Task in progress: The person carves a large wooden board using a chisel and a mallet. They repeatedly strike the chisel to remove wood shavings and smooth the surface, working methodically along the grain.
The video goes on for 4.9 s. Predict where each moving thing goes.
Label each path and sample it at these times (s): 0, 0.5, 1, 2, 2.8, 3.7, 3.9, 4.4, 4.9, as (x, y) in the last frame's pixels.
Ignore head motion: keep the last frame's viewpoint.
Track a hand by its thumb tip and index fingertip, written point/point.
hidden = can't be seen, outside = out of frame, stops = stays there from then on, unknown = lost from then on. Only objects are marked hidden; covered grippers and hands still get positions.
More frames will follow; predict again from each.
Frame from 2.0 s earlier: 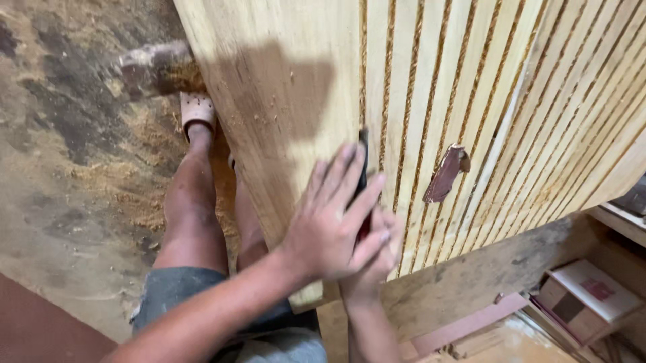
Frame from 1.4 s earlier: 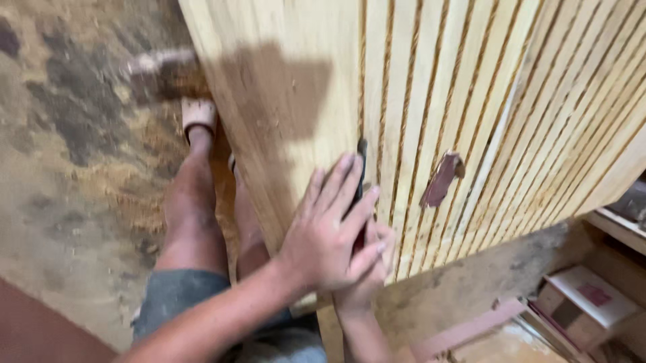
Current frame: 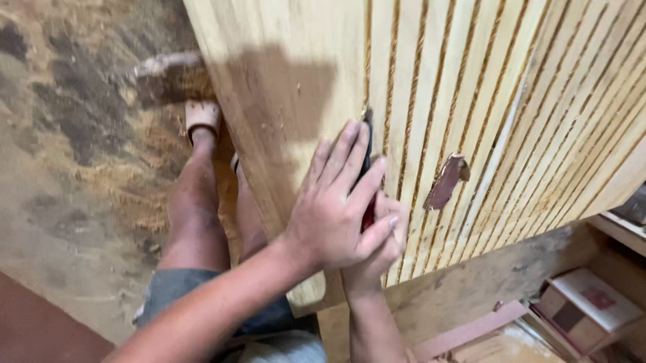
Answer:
red-handled chisel: (366, 184) (363, 177) (361, 171) (487, 35) outside stops
narrow folded maroon sandpaper: hidden hidden hidden hidden hidden (349, 192) (344, 204) (321, 202) (342, 192)
left hand: (387, 224)/(377, 168) (391, 205)/(378, 145) (389, 198)/(374, 138) (345, 25)/outside outside outside outside (285, 216)/(272, 175) (263, 141)/(200, 92)
right hand: (364, 215)/(375, 198) (360, 195)/(369, 179) (366, 196)/(366, 181) (460, 84)/(488, 50) unknown

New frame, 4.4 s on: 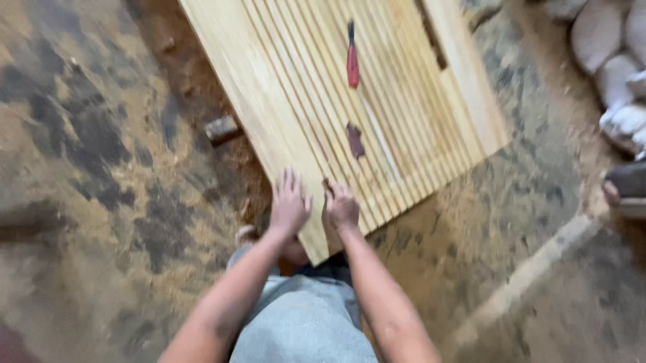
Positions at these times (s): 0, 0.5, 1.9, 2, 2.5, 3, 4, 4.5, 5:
narrow folded maroon sandpaper: (328, 188) (335, 172) (308, 96) (308, 96) (300, 71) (319, 114) (312, 101) (326, 106) (320, 128)
left hand: (309, 197)/(296, 173) (286, 152)/(259, 134) (288, 148)/(264, 149) (289, 149)/(266, 150) (291, 150)/(267, 151) (291, 151)/(266, 153) (291, 152)/(268, 154) stops
right hand: (327, 194)/(329, 187) (329, 173)/(332, 168) (310, 103)/(312, 104) (310, 106)/(313, 108) (303, 82)/(305, 85) (318, 115)/(320, 116) (318, 117)/(318, 116) (330, 113)/(328, 115) (324, 138)/(326, 139)

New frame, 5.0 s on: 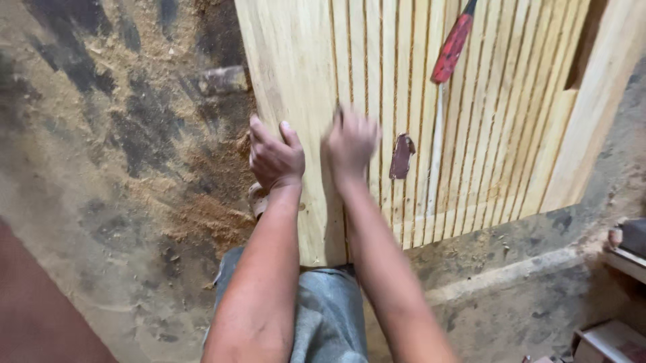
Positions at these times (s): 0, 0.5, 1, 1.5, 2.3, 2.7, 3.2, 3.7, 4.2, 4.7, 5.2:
narrow folded maroon sandpaper: (339, 112) (338, 107) (335, 127) (333, 156) (331, 148) (330, 145) (340, 160) (340, 160) (350, 170) (351, 192) (348, 187)
left hand: (282, 121)/(252, 113) (284, 123)/(252, 115) (284, 124)/(252, 115) (283, 122)/(250, 112) (282, 121)/(251, 111) (280, 119)/(246, 110) (277, 114)/(246, 105) (257, 101)/(221, 92) (339, 146)/(312, 144) (331, 168)/(327, 174) (325, 168)/(324, 175)
right hand: (340, 119)/(343, 119) (342, 125)/(341, 122) (339, 132)/(340, 130) (339, 143)/(339, 138) (342, 21)/(341, 26) (332, 137)/(342, 138) (431, 151)/(437, 156) (451, 101)/(497, 90) (441, 115)/(481, 106) (447, 122)/(486, 115) (442, 123)/(482, 114)

